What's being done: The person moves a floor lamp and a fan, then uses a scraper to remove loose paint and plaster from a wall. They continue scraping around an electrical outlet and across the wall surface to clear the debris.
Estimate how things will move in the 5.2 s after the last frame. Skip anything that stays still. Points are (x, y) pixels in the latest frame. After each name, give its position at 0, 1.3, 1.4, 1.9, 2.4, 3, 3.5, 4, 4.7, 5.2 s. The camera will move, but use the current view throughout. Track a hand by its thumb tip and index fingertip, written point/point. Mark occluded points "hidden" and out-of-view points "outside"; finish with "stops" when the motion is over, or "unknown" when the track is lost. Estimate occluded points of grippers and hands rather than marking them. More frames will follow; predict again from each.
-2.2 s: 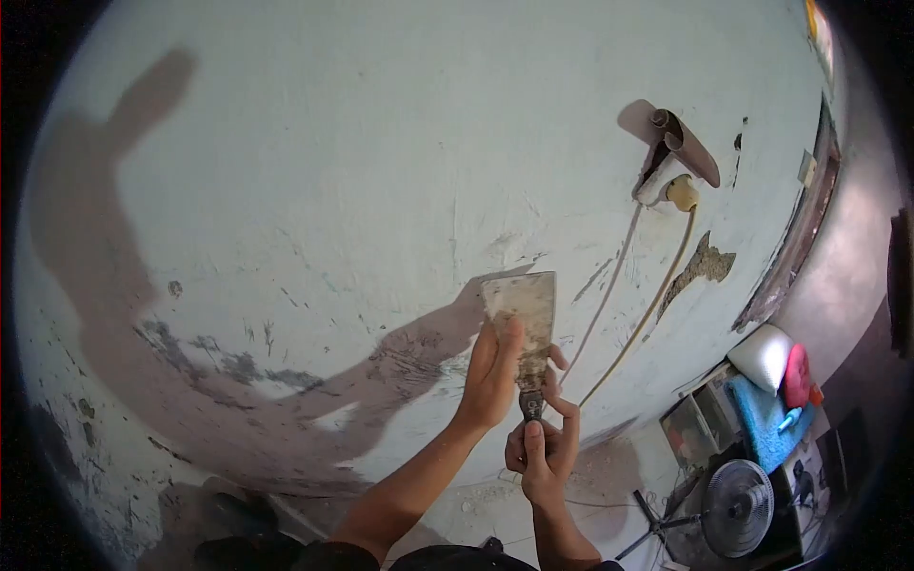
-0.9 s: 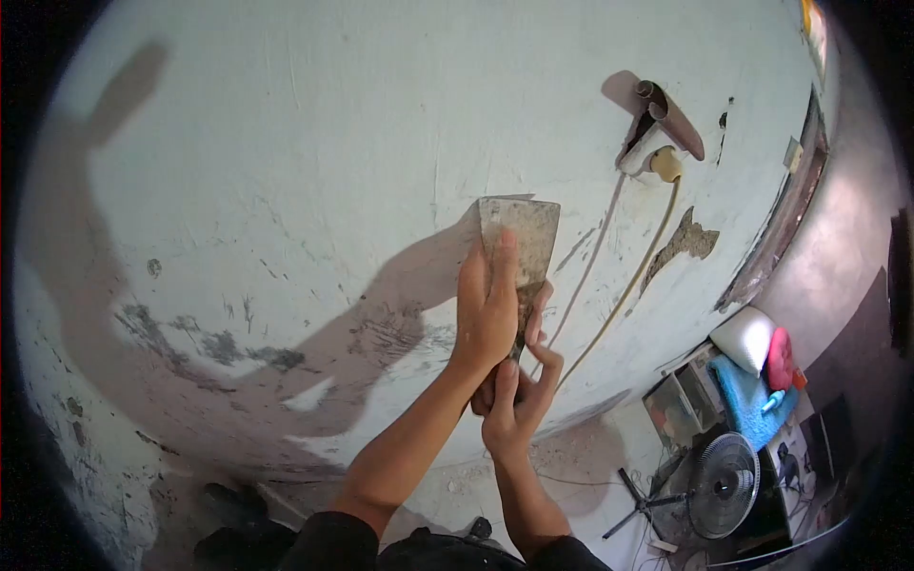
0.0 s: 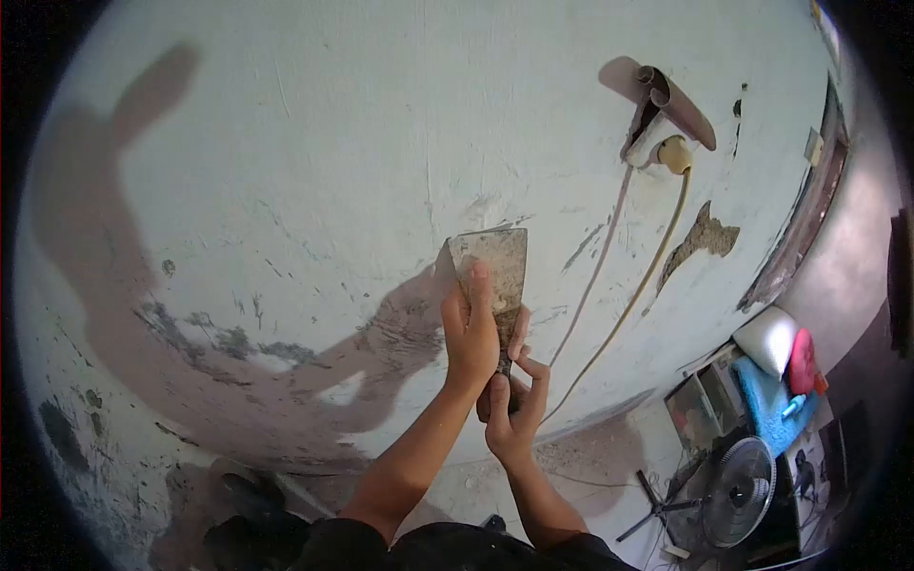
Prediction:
metal scraper with dark handle: (498, 300) (604, 307) (655, 373) (609, 349) (534, 333) (481, 411) (395, 455) (400, 505) hidden hidden
left hand: (474, 266)/(503, 297) (368, 457)/(380, 457) (365, 459)/(377, 459) (347, 464)/(358, 467) (349, 464)/(360, 466) (346, 477)/(357, 479) (382, 463)/(392, 449) (415, 513)/(419, 502) unknown
right hand: (493, 381)/(508, 358) (536, 350)/(528, 357) (559, 356)/(544, 366) (541, 375)/(530, 381) (515, 371)/(514, 387) (456, 445)/(458, 432) (412, 501)/(420, 476) outside/(507, 568) unknown

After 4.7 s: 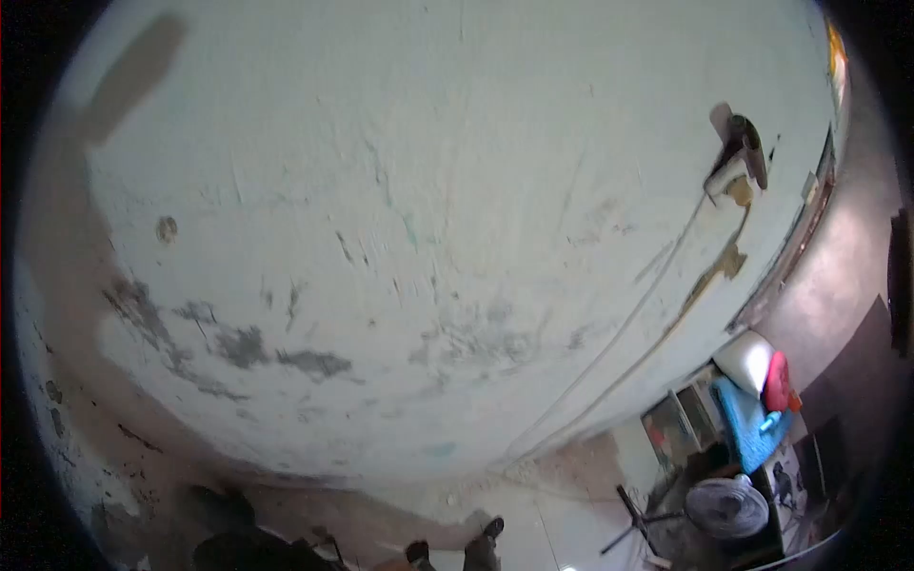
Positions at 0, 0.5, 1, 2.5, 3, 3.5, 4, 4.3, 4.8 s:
metal scraper with dark handle: hidden hidden (415, 560) (352, 414) (338, 313) (336, 313) (347, 270) (380, 276) (422, 291)

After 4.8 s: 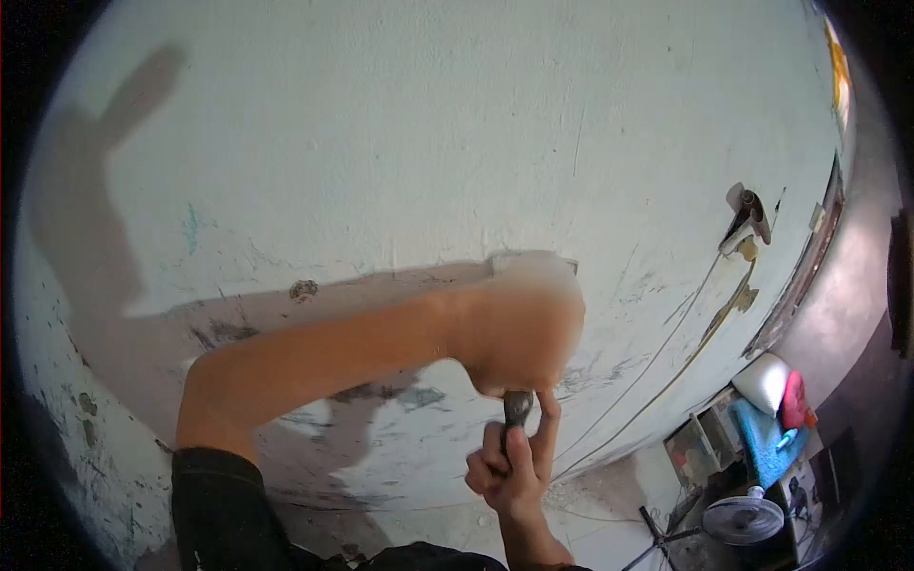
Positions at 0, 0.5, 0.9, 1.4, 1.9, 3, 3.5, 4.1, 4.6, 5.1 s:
metal scraper with dark handle: (526, 343) (533, 344) (524, 352) (527, 342) (532, 320) (536, 346) outside (577, 560) (532, 547) (471, 544)
left hand: (511, 369)/(516, 358) (515, 368)/(524, 357) (512, 376)/(519, 367) (504, 364)/(517, 357) (509, 354)/(527, 342) (524, 385)/(539, 374) (515, 549)/(520, 526) (522, 545)/(545, 539) (487, 545)/(501, 540) (485, 498)/(489, 487)
right hand: (520, 423)/(528, 377) (534, 429)/(538, 383) (526, 432)/(537, 385) (536, 425)/(543, 372) (538, 407)/(546, 357) (558, 440)/(561, 384) outside (570, 564)/(564, 550) (513, 550)/(501, 549) (452, 558)/(459, 550)

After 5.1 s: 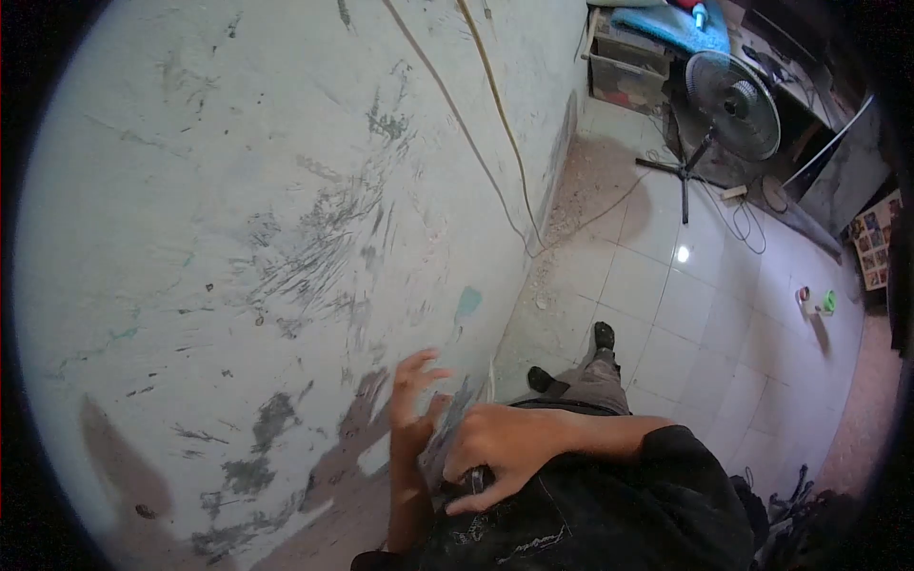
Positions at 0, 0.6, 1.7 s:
metal scraper with dark handle: (477, 471) (444, 352) (447, 282)
left hand: (453, 389)/(445, 372) (267, 471)/(249, 452) (295, 434)/(270, 422)
right hand: (470, 513)/(477, 486) (424, 375)/(441, 369) (433, 348)/(454, 333)

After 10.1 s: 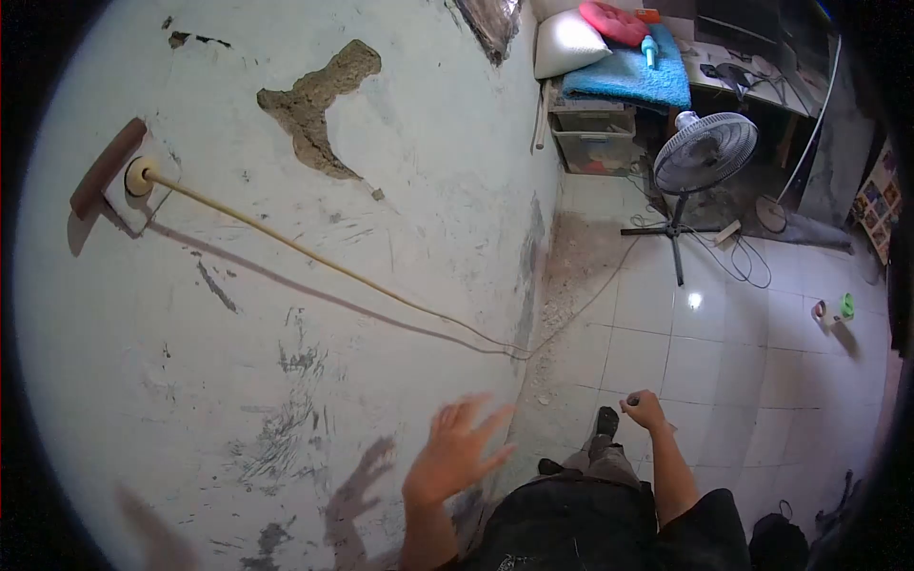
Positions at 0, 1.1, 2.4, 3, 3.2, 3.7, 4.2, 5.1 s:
metal scraper with dark handle: (633, 403) (678, 547) (462, 266) (452, 265) (447, 256) (445, 262) (451, 258) (578, 276)
left hand: (508, 446)/(507, 405) (586, 343)/(589, 329) (328, 289)/(319, 292) (319, 306)/(315, 304) (322, 302)/(314, 303) (324, 303)/(321, 304) (324, 301)/(316, 308) (406, 294)/(408, 293)
right hand: (622, 404)/(628, 406) (678, 515)/(679, 521) (490, 272)/(483, 267) (472, 273)/(467, 281) (465, 267)/(466, 288) (464, 271)/(470, 291) (472, 265)/(482, 278) (565, 277)/(572, 281)

